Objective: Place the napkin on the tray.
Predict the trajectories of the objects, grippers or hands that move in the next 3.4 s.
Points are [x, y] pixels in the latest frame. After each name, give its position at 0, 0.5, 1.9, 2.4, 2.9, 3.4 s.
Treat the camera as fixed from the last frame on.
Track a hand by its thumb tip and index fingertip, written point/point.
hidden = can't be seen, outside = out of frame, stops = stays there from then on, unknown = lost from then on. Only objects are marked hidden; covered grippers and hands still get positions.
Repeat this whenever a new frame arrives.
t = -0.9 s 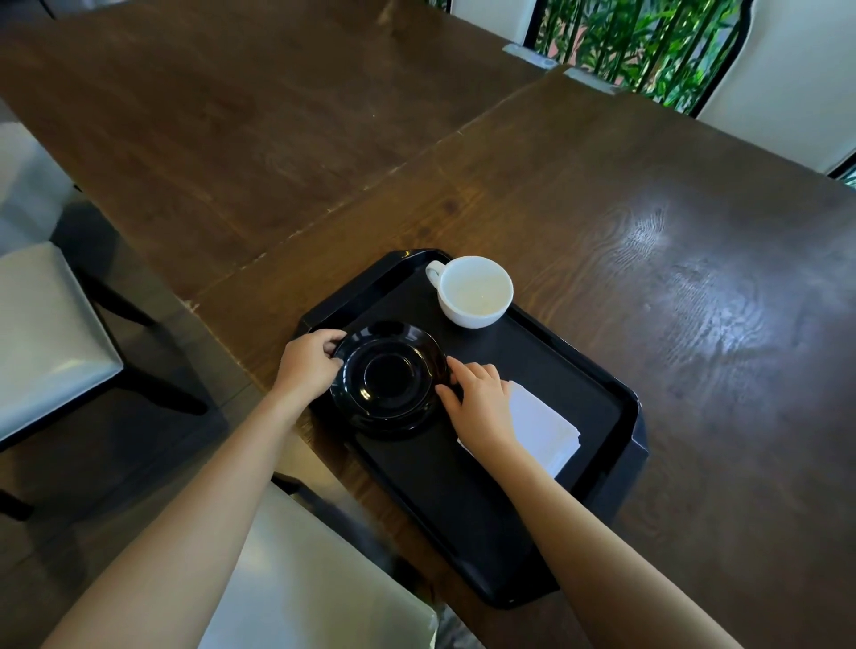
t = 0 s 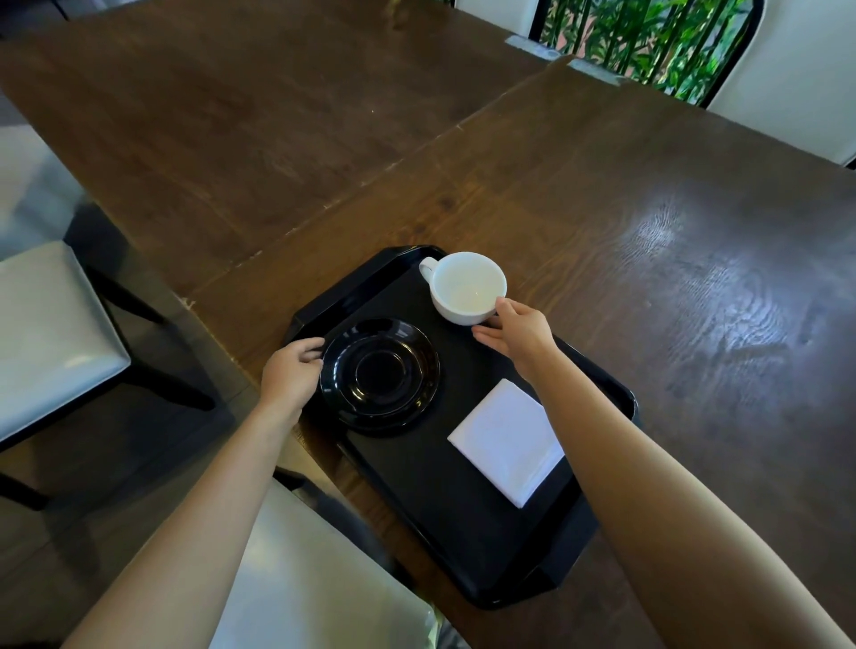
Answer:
left hand: [318, 360]/[322, 337] [317, 362]/[325, 343] [428, 434]/[407, 388] [469, 484]/[475, 435] [470, 483]/[473, 437] [507, 488]/[492, 426]
right hand: [495, 303]/[494, 300] [493, 305]/[490, 296] [492, 453]/[521, 393] [488, 486]/[535, 410] [486, 497]/[532, 414] [548, 496]/[584, 423]

